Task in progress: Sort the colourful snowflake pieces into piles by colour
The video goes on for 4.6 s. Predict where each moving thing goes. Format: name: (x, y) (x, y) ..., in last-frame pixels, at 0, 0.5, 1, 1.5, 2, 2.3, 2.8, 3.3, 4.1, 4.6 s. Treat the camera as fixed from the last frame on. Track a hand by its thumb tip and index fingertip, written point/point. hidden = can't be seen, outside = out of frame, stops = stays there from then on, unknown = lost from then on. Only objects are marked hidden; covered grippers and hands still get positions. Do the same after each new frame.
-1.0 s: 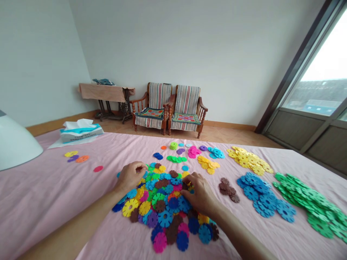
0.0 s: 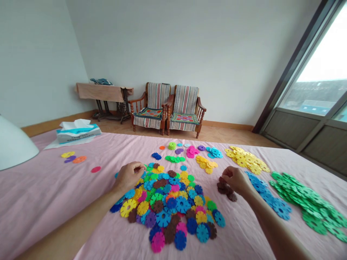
brown snowflake piece: (172, 173) (172, 173) (171, 174) (187, 173) (220, 181) hidden hidden hidden hidden hidden
brown snowflake piece: hidden hidden hidden (171, 174) (171, 174) (171, 174) (172, 173) (204, 175) hidden hidden
right hand: (225, 177)/(224, 178) (193, 178)/(190, 178) (173, 175)/(172, 175) (188, 173)/(185, 170) (222, 174)/(221, 173) (199, 171)/(197, 172) (175, 175)/(168, 175) (203, 172)/(203, 174) (212, 178)/(211, 182) (192, 223)/(191, 213)

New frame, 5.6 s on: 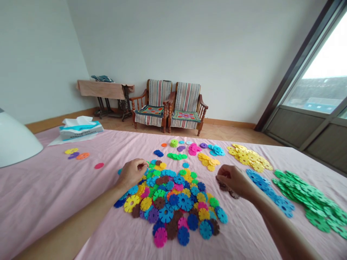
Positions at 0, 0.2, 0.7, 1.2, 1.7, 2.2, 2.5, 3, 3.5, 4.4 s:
brown snowflake piece: (194, 212) (194, 212) (193, 211) (210, 184) (223, 185) (220, 191) (219, 189) hidden hidden hidden
yellow snowflake piece: hidden hidden hidden hidden (211, 196) (211, 196) (211, 196) (210, 196) (213, 178) hidden
right hand: (220, 179)/(220, 181) (208, 205)/(205, 200) (205, 219)/(193, 212) (212, 183)/(213, 184) (225, 181)/(224, 183) (224, 185)/(220, 185) (222, 190)/(216, 189) (211, 200)/(211, 196) (213, 176)/(214, 176) (192, 172)/(189, 168)

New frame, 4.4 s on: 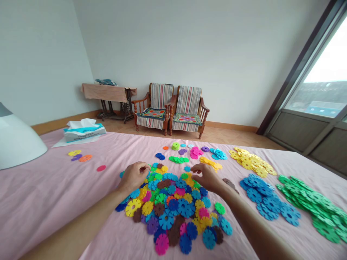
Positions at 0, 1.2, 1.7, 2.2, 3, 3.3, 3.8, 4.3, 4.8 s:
yellow snowflake piece: (190, 175) (203, 161) hidden hidden hidden hidden hidden hidden hidden
yellow snowflake piece: hidden (189, 176) (189, 175) (212, 171) (213, 171) hidden hidden hidden hidden
yellow snowflake piece: hidden (190, 182) (190, 182) (190, 182) (190, 181) (208, 167) (212, 171) hidden hidden
green snowflake piece: (196, 179) (196, 179) (196, 179) (196, 179) (196, 179) (196, 179) (196, 179) (196, 178) (187, 161)
right hand: (194, 176)/(191, 172) (206, 168)/(203, 167) (191, 177)/(191, 174) (213, 162)/(212, 163) (193, 184)/(191, 181) (206, 168)/(204, 170) (214, 166)/(211, 164) (199, 182)/(197, 179) (190, 161)/(189, 161)

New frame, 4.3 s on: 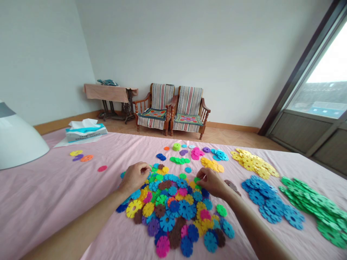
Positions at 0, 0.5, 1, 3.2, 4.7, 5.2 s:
green snowflake piece: (197, 179) (188, 161) (186, 161) hidden hidden hidden
small light blue snowflake piece: (188, 170) (188, 170) (188, 170) (182, 171) (157, 147) (157, 147)
left hand: (148, 171)/(151, 172) (147, 170)/(151, 172) (148, 171)/(152, 172) (182, 173)/(182, 176) (153, 148)/(151, 147) (147, 170)/(149, 166)
right hand: (200, 183)/(198, 180) (191, 162)/(190, 162) (191, 162)/(188, 162) unknown

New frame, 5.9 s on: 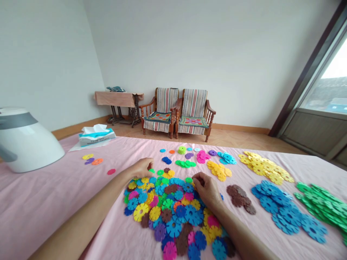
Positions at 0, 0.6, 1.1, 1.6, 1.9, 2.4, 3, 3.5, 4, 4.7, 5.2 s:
green snowflake piece: (152, 170) (159, 171) (182, 165) (189, 168) stops
large blue snowflake piece: hidden hidden hidden hidden (188, 187) (188, 187) (188, 187) (188, 187) (189, 186) (226, 172) (284, 194)
left hand: (153, 176)/(152, 170) (160, 176)/(158, 171) (184, 165)/(184, 162) (178, 162)/(176, 163) (159, 165)/(158, 164) (177, 183)/(183, 180) (178, 178)/(184, 179) (178, 179)/(182, 181) (175, 172)/(177, 174) (171, 169)/(173, 171) (171, 169)/(173, 171)
right hand: (195, 180)/(192, 182) (195, 179)/(193, 182) (206, 171)/(204, 173) (204, 175)/(202, 177) (204, 176)/(201, 177) (204, 177)/(201, 177) (204, 177)/(201, 178) (201, 177)/(198, 178) (187, 188)/(186, 188) (229, 170)/(226, 170) (286, 181)/(285, 183)

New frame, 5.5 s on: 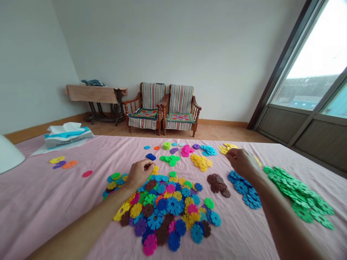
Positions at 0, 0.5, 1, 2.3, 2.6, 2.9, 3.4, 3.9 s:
large blue snowflake piece: (174, 207) (174, 207) (183, 187) hidden (248, 177) hidden hidden hidden
right hand: (227, 158)/(226, 162) (173, 192)/(170, 189) (184, 188)/(180, 187) unknown

